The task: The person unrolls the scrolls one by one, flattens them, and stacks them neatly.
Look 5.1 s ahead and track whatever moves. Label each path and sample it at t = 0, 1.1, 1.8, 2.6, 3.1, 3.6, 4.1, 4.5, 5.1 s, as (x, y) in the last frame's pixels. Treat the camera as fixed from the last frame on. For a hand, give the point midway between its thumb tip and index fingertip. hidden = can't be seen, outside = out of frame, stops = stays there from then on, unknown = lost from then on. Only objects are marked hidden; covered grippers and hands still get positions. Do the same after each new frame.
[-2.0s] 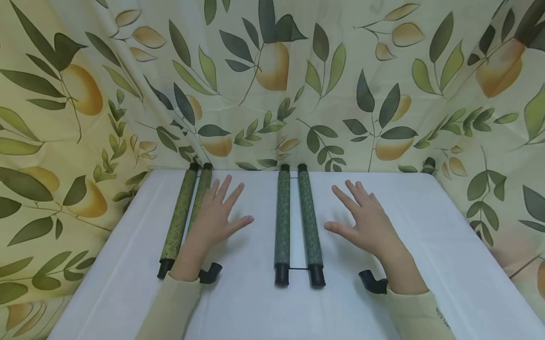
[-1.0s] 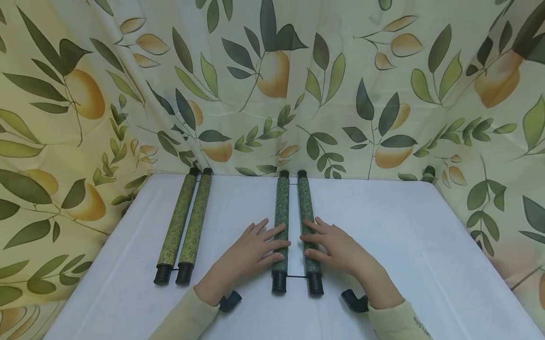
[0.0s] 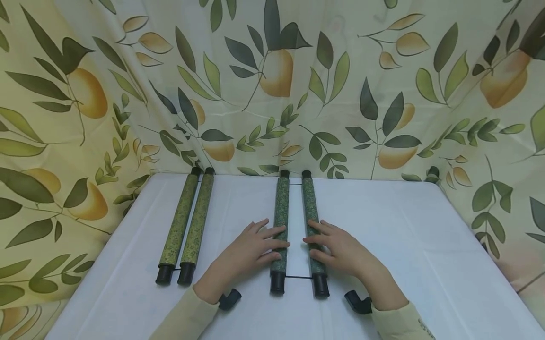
left hand: (296, 249) (293, 249) (290, 250) (288, 248) (284, 246) (283, 244) (282, 242) (278, 241) (276, 240)
right hand: (317, 247) (322, 245) (324, 244) (328, 243) (329, 244) (330, 245) (333, 245) stops

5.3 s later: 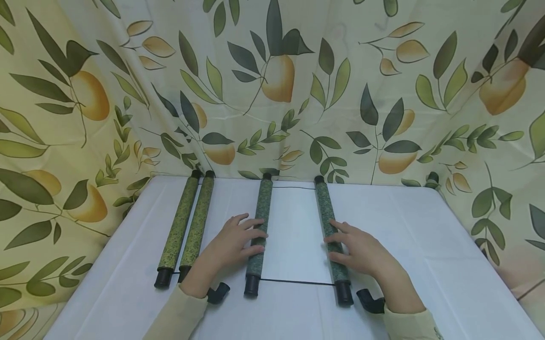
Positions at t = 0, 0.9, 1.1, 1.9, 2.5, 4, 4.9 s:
left hand: (276, 243) (272, 241) (272, 241) (270, 240) (267, 240) (262, 238) (260, 239)
right hand: (336, 249) (339, 249) (339, 249) (343, 248) (347, 245) (354, 247) (353, 251)

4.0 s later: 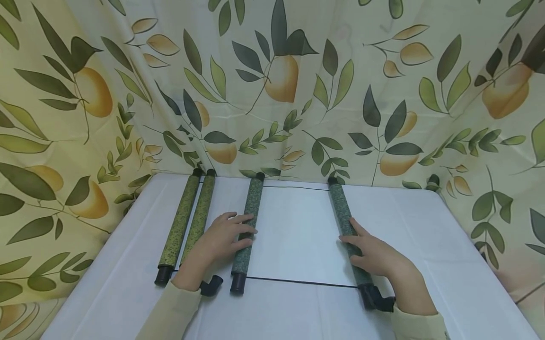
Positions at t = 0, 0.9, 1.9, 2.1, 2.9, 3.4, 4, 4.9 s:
left hand: (263, 237) (261, 238) (258, 235) (259, 236) (253, 238) (249, 238) (245, 239) (238, 239)
right hand: (354, 248) (354, 252) (361, 249) (362, 248) (369, 248) (370, 250) (373, 249) (378, 252)

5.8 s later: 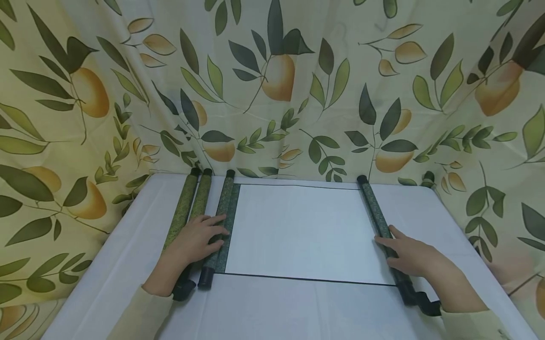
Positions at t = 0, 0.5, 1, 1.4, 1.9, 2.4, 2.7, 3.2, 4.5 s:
yellow-green scroll: (188, 221) (188, 221) (188, 221) (188, 221) (188, 221) (188, 221) (188, 221) (189, 222) (228, 217)
right hand: (390, 249) (401, 249) (406, 250) (397, 250) (337, 232) (238, 220) (214, 215) (198, 217) (236, 214)

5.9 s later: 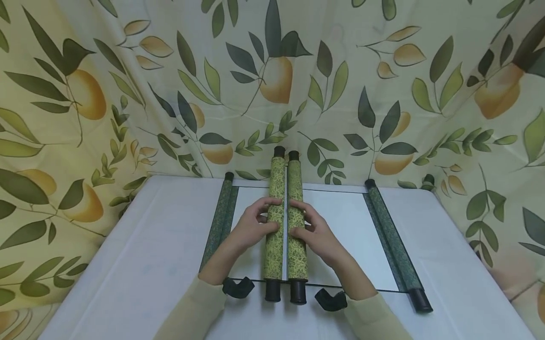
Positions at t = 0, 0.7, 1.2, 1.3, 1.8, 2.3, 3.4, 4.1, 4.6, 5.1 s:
right hand: (299, 214) (304, 216) (306, 216) (306, 216) (307, 214) (308, 214) (313, 212) stops

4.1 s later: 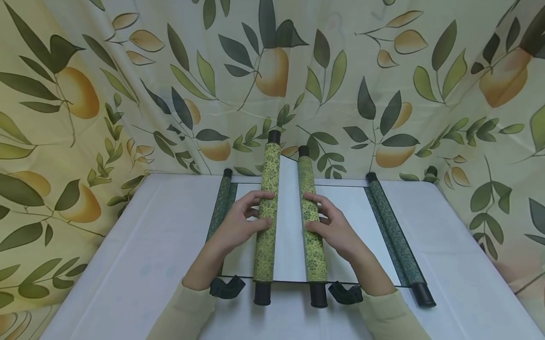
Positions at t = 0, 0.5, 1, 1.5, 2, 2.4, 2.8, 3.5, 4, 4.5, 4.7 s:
left hand: (283, 208) (282, 207) (280, 206) (278, 205) (276, 204) (274, 204) (273, 203) stops

